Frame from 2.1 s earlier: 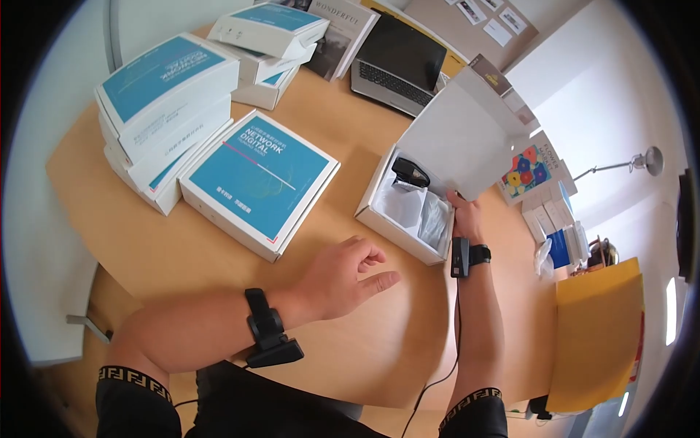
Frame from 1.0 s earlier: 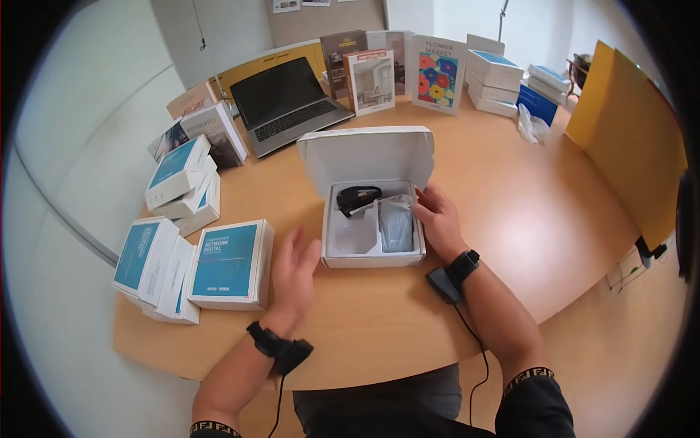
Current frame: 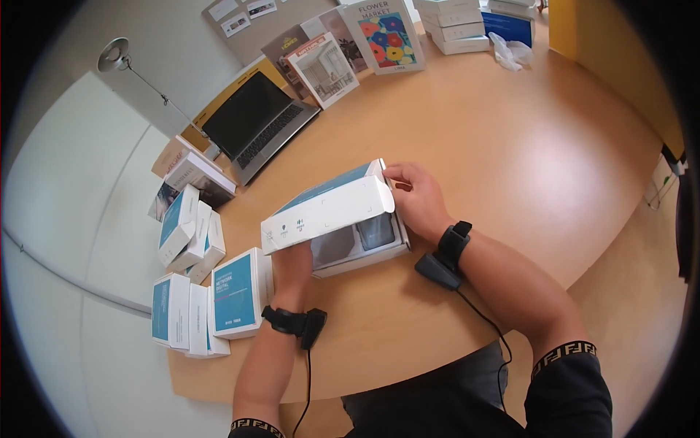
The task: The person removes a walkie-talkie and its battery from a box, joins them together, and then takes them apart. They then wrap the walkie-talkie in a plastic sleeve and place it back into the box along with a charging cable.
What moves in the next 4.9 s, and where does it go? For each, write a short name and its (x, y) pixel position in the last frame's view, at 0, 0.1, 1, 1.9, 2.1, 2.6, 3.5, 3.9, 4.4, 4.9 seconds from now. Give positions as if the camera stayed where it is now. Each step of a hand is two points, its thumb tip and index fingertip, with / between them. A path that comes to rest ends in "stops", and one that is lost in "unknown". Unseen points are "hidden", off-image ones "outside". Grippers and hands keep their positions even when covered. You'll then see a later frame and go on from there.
white and teal product box: (341, 224) (342, 224) (337, 211) (342, 213) (340, 212) (340, 213) (321, 220) (327, 213) (319, 210) (308, 211)
left hand: (306, 228)/(298, 216) (311, 240)/(304, 224) (321, 252)/(297, 225) (308, 256)/(297, 234) (304, 254)/(295, 240) (302, 251)/(296, 240) (315, 264)/(299, 241) (325, 266)/(304, 240) (323, 260)/(313, 244) (315, 256)/(307, 242)
right hand: (394, 191)/(387, 172) (393, 186)/(386, 176) (372, 182)/(363, 175) (383, 209)/(381, 185) (382, 215)/(382, 186) (382, 222)/(382, 189) (397, 224)/(381, 182) (401, 210)/(391, 178) (386, 223)/(362, 184) (360, 231)/(330, 206)

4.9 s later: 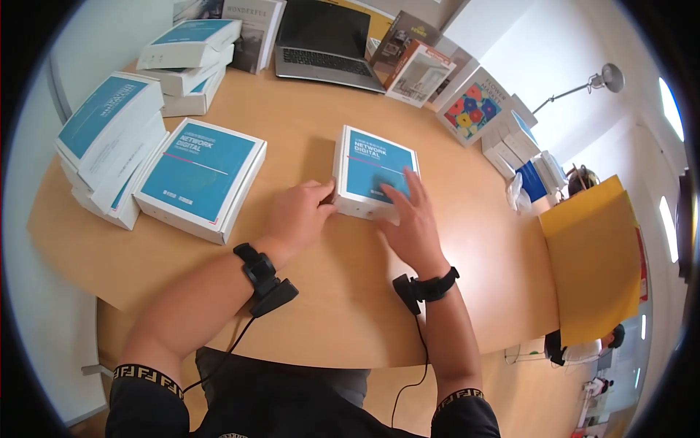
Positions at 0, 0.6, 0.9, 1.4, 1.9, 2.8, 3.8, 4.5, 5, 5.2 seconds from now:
white and teal product box: (376, 172) (429, 187) (491, 228) (507, 241) stops
white and teal product box: (202, 176) (202, 176) (202, 176) (202, 176) (202, 176) (320, 205) (363, 193) (357, 182) (356, 185) (349, 184)
left hand: (332, 206)/(333, 187) (312, 194)/(315, 185) (318, 196)/(320, 189) (331, 205)/(331, 202) (226, 245)/(227, 244) (275, 241)/(268, 229) (328, 231)/(322, 192) (324, 214)/(310, 180) (317, 206)/(305, 193) (303, 197)/(291, 188)
right hand: (383, 219)/(386, 183) (391, 213)/(398, 190) (466, 243)/(473, 227) (433, 227)/(438, 208) (272, 164)/(287, 130) (375, 200)/(385, 175) (410, 195)/(404, 183) (397, 199)/(393, 185) (379, 220)/(392, 188) (361, 243)/(382, 195)

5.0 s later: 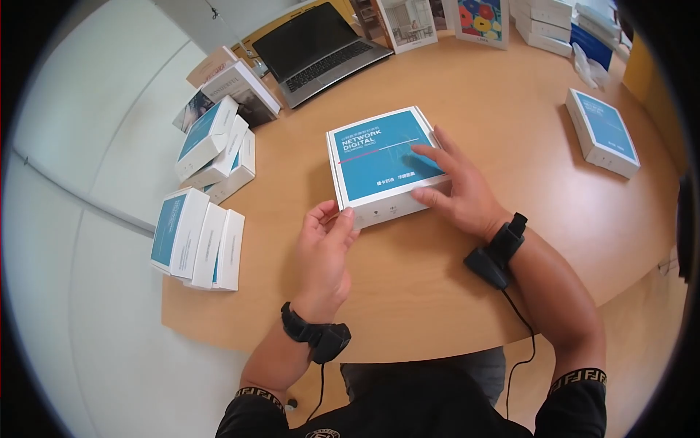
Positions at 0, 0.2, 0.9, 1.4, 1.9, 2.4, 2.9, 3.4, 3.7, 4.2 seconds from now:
white and teal product box: (387, 164) (380, 168) (353, 178) (371, 171) (372, 172) (347, 183) (351, 175) (344, 173) (343, 174) (337, 178)
black walkie-talkie: hidden hidden (407, 169) (407, 169) (407, 169) (407, 169) (385, 163) (374, 167) (378, 167) (391, 132)
translucent white plastic sleeve: hidden hidden (408, 167) (408, 167) (408, 167) (408, 167) (384, 156) (374, 159) (377, 162) (396, 117)
left hand: (346, 210)/(337, 202) (333, 208)/(325, 204) (335, 209)/(330, 201) (357, 218)/(345, 202) (366, 223)/(353, 209) (365, 223)/(351, 214) (370, 221)/(351, 211) (363, 216)/(343, 207) (360, 216)/(342, 206) (354, 213)/(332, 198)
right hand: (416, 191)/(419, 148) (417, 221)/(402, 165) (422, 143)/(418, 130) (414, 104)/(407, 80) (406, 136)/(408, 129) (404, 139)/(412, 137) (391, 121)/(403, 124) (384, 157)/(382, 132) (382, 185)/(373, 155) (402, 85)/(403, 76)

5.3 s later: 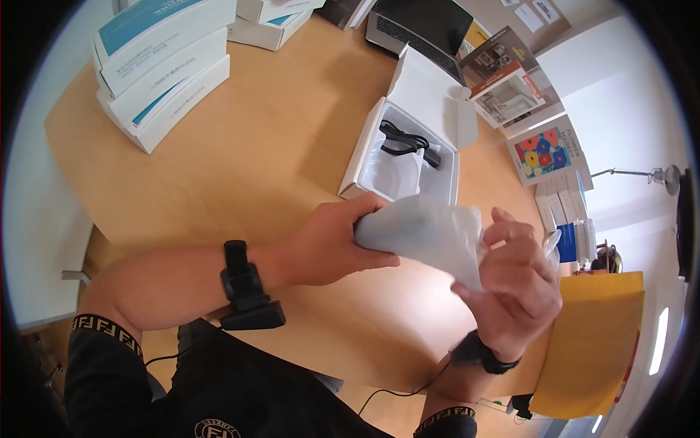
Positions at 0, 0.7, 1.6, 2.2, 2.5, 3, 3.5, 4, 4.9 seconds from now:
black walkie-talkie: (401, 228) (407, 249) (409, 253) (402, 261) (417, 241) (437, 223) (446, 228) (360, 199) (392, 225)
translucent white plastic sleeve: (424, 232) (436, 252) (433, 254) (398, 262) (420, 240) (422, 228) (429, 233) (363, 218) (381, 228)
left hand: (394, 261)/(392, 221) (388, 276)/(396, 236) (384, 269)/(401, 226) (378, 283)/(378, 250) (391, 269)/(392, 250) (387, 263)/(380, 267) (396, 263)/(385, 221) (392, 246)/(387, 205) (394, 259)/(388, 204)
right hand: (447, 287)/(471, 274) (490, 264)/(500, 248) (363, 309)/(460, 192) (340, 274)/(399, 200) (398, 280)/(406, 199) (406, 245)/(408, 196) (394, 241)/(428, 210) (366, 250)/(390, 198) (406, 147)/(420, 122)

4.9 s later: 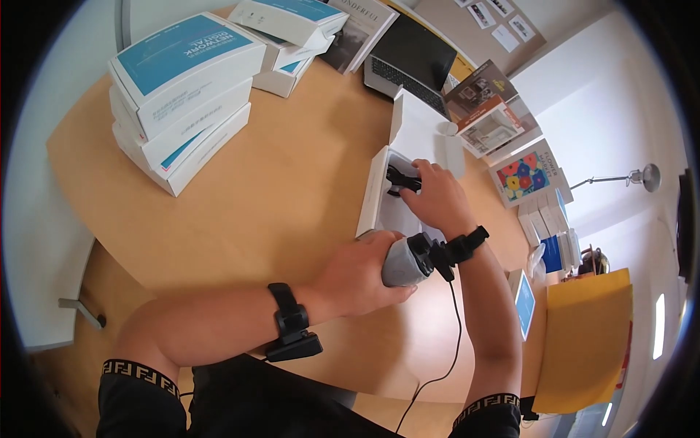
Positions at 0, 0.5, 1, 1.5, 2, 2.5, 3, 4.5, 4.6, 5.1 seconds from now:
black charging cable bundle with strap and small white packet: (404, 180) (402, 181) (401, 185) (420, 180) (417, 190) (421, 184) (419, 176) (462, 165) (488, 170) (465, 234)
right hand: (408, 191)/(419, 167) (405, 191)/(409, 177) (401, 192)/(408, 185) (419, 184)/(421, 179) (432, 200)/(419, 182) (432, 188)/(423, 171) (428, 175)/(424, 160) (449, 157)/(455, 153) (479, 160)/(482, 161) (459, 224)/(460, 231)

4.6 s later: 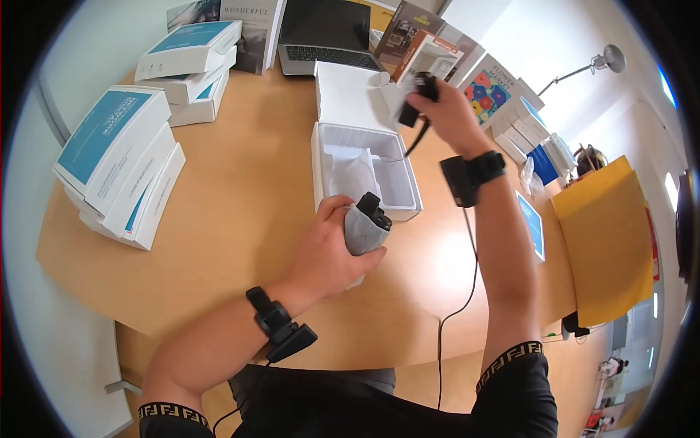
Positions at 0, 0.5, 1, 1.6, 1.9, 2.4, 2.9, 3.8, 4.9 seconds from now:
black walkie-talkie: (365, 226) (358, 218) (348, 206) (333, 219) (347, 229) (368, 243) (357, 228) (413, 228) (428, 239)
translucent white plastic sleeve: (362, 237) (356, 230) (346, 218) (342, 234) (352, 246) (362, 268) (355, 249) (367, 247) (388, 246)
black charging cable bundle with strap and small white packet: (417, 103) (432, 175) (435, 185) stops
left hand: (381, 253)/(359, 219) (377, 241)/(355, 213) (367, 229)/(348, 197) (351, 227)/(343, 193) (366, 240)/(364, 208) (390, 292)/(389, 254) (380, 264)/(369, 227) (390, 264)/(368, 227) (380, 271)/(383, 223)
right hand: (410, 97)/(415, 97) (426, 168)/(431, 174) (447, 171)/(461, 163) (382, 243)/(365, 233) (361, 283)/(338, 268) (358, 286)/(354, 277) (396, 250)/(385, 249) (440, 218)/(418, 212) (414, 255)/(442, 200)

